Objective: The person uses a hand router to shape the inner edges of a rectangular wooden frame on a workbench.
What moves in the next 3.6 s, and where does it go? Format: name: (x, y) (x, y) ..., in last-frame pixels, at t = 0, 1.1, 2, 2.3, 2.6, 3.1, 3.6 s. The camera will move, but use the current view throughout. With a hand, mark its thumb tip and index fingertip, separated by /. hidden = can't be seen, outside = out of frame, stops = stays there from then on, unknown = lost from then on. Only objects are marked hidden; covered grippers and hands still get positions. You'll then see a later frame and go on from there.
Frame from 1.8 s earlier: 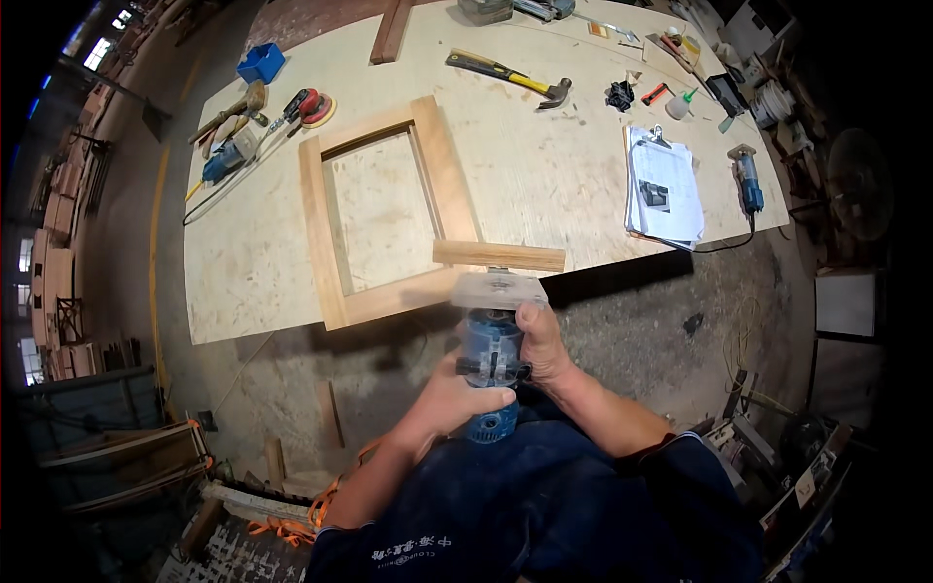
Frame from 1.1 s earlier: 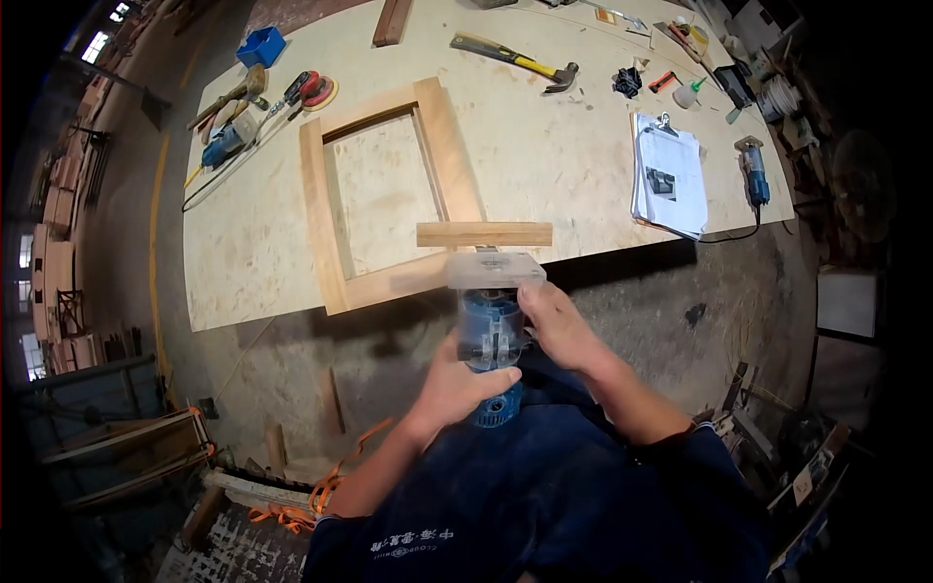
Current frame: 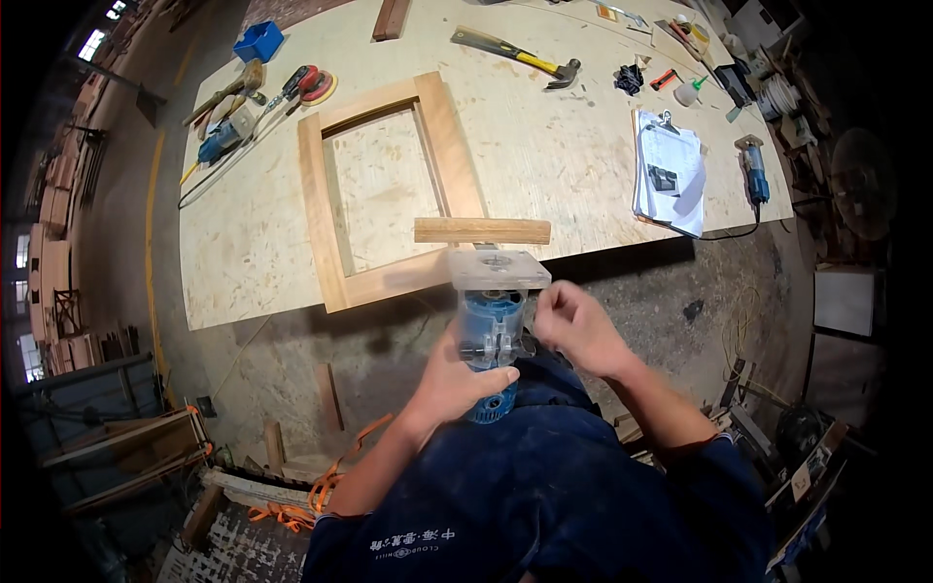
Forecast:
left hand: (514, 371)/(502, 316) (519, 371)/(508, 329) (515, 362)/(505, 326) (513, 360)/(502, 324) (512, 357)/(501, 323) (510, 355)/(503, 319) (510, 350)/(504, 314)
right hand: (522, 330)/(522, 336) (525, 254)/(485, 263) (516, 248)/(483, 250) (515, 245)/(482, 245) (508, 242)/(469, 244) (511, 238)/(480, 241) (508, 234)/(475, 242)

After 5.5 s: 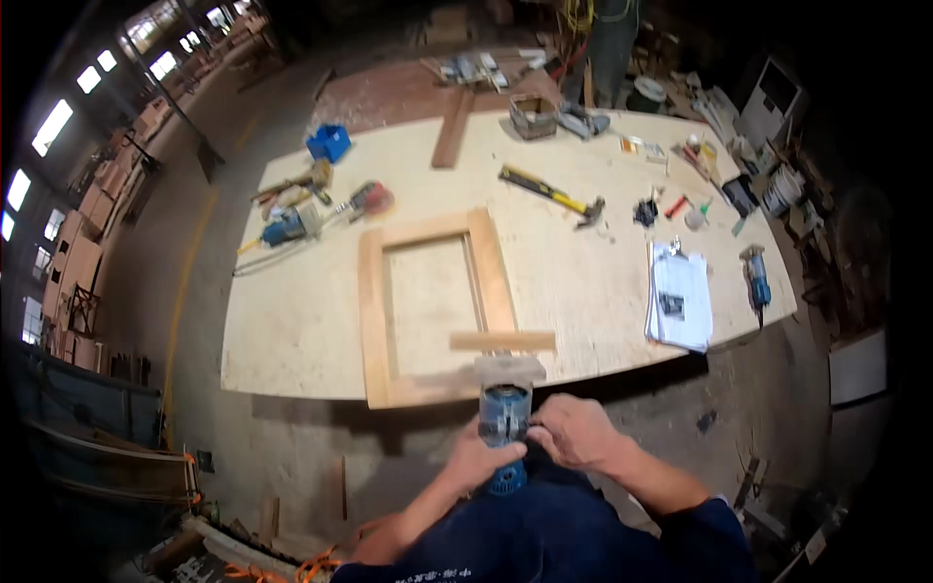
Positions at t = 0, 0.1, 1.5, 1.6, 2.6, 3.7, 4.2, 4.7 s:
blue hand router with wooden guide fence: (504, 414) (509, 412) (477, 433) (477, 433) (600, 410) (548, 434) (589, 416) (548, 404)
left hand: (522, 447)/(518, 423) (523, 445)/(520, 421) (490, 454)/(495, 430) (493, 454)/(500, 431) (601, 412)/(639, 407) (596, 446)/(596, 441) (566, 432)/(552, 379) (475, 398)/(479, 370)
right hand: (530, 435)/(535, 429) (529, 427)/(539, 429) (498, 452)/(512, 434) (500, 451)/(513, 433) (575, 387)/(586, 356) (548, 424)/(548, 400) (535, 410)/(544, 378) (516, 432)/(530, 378)

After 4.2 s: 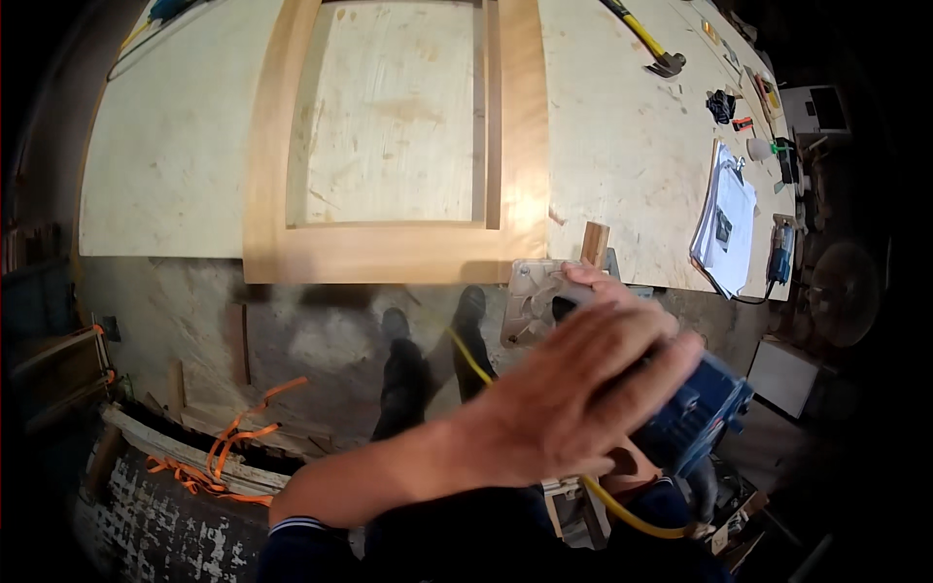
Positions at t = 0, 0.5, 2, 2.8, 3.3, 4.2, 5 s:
blue hand router with wooden guide fence: (671, 396) (602, 349) (587, 325) (586, 315) (585, 321) (581, 319) (576, 340)
rectangular light wooden frame: (397, 114) (394, 125) (403, 178) (403, 173) (390, 165) (389, 168) (384, 149)
left hand: (650, 437)/(684, 344) (443, 285)/(466, 235) (470, 252)/(460, 245) (466, 254)/(463, 248) (466, 276)/(471, 244) (458, 275)/(466, 243) (451, 277)/(468, 238)
right hand: (564, 343)/(601, 292) (519, 373)/(571, 282) (513, 344)/(576, 254) (515, 331)/(568, 255) (507, 341)/(558, 264) (503, 336)/(553, 262) (496, 359)/(552, 281)

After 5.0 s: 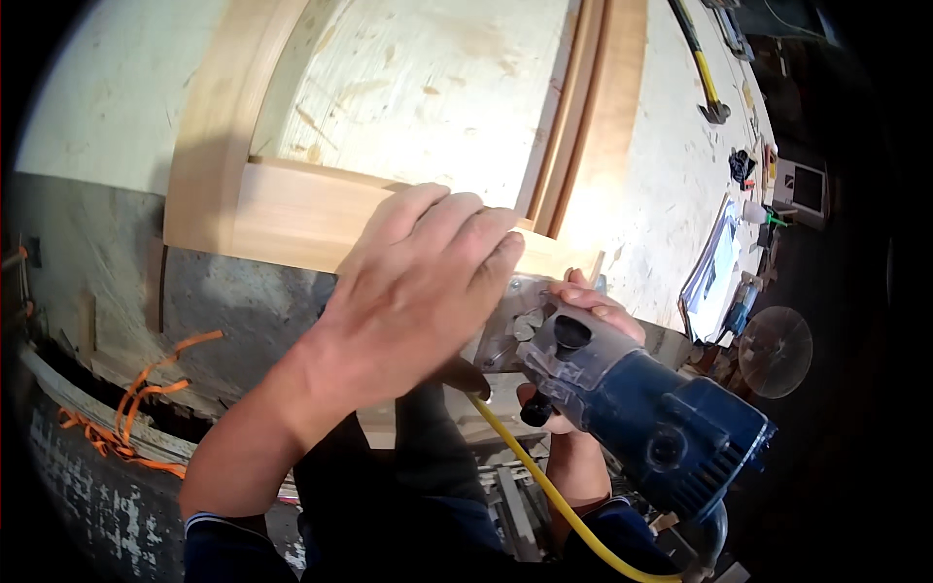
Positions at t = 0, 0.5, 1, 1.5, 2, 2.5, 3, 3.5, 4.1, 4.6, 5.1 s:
blue hand router with wooden guide fence: (620, 394) (606, 433) (596, 422) (612, 392) (618, 390) (619, 386) (620, 373) (626, 356) (634, 335) (658, 304) (676, 300)
rectangular light wooden frame: (415, 80) (465, 63) (478, 58) (435, 72) (416, 86) (428, 79) (432, 77) (433, 76) (439, 71) (411, 84) (395, 121)
left hand: (475, 284)/(517, 240) (440, 362)/(509, 242) (438, 374)/(503, 227) (474, 338)/(511, 240) (473, 283)/(507, 244) (480, 320)/(522, 238) (473, 295)/(519, 228) (487, 329)/(522, 217) (488, 322)/(522, 213) (505, 295)/(520, 215) (516, 291)/(526, 224)
right hand: (513, 398)/(599, 317) (504, 432)/(585, 367) (532, 397)/(579, 346) (506, 395)/(582, 309) (506, 384)/(596, 307) (507, 387)/(591, 299) (510, 354)/(584, 285) (522, 345)/(592, 271) (521, 331)/(583, 255) (575, 282)/(595, 237) (559, 297)/(634, 216)

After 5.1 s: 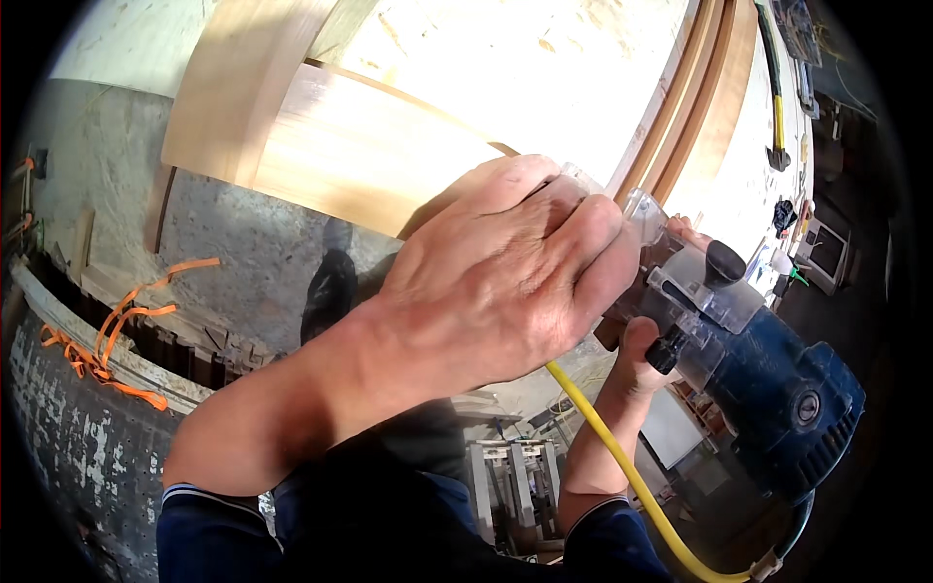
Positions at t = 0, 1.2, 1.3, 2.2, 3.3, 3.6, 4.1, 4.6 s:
blue hand router with wooden guide fence: (736, 347) (741, 334) (741, 333) (753, 382) (686, 450) (676, 436) (711, 398) (692, 327)
rectangular light wooden frame: (488, 66) (492, 63) (491, 62) (548, 16) (618, 17) (617, 8) (675, 37) (675, 37)
left hand: (576, 291)/(618, 227) (574, 282)/(607, 242) (575, 280)/(606, 241) (572, 320)/(628, 216) (563, 268)/(564, 197) (563, 235)/(559, 193) (711, 461)/(738, 382) (662, 333)/(660, 306)
right hand: (630, 314)/(711, 246) (632, 305)/(718, 243) (632, 304)/(721, 243) (654, 394)/(756, 293) (642, 440)/(697, 393) (631, 430)/(682, 378) (669, 380)/(721, 350) (695, 320)/(718, 298)

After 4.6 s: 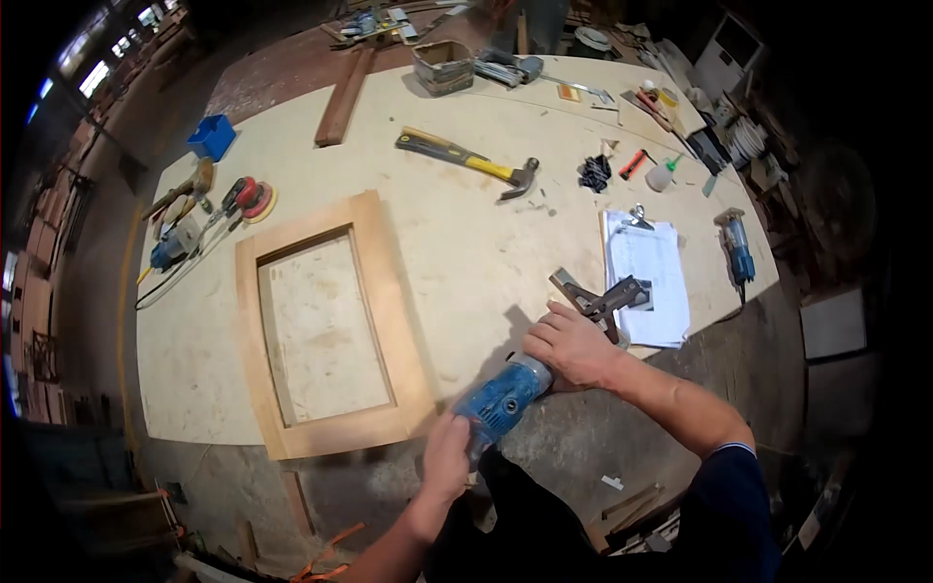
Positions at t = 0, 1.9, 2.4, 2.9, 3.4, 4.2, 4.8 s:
blue hand router with wooden guide fence: (522, 380) (563, 296) (547, 285) (538, 288) (532, 286) (541, 341) (458, 521)
rectangular light wooden frame: (328, 326) (300, 320) (313, 347) (324, 343) (323, 332) (307, 346) (307, 346)
left hand: (460, 417)/(474, 398) (335, 448)/(316, 415) (382, 452)/(354, 408) (389, 438)/(375, 402) (388, 432)/(377, 400) (384, 482)/(357, 451) (450, 555)/(435, 454)
right hand: (542, 365)/(526, 343) (562, 359)/(569, 328) (555, 352)/(555, 325) (549, 349)/(551, 322) (544, 343)/(550, 319) (536, 337)/(530, 328) (452, 555)/(443, 483)

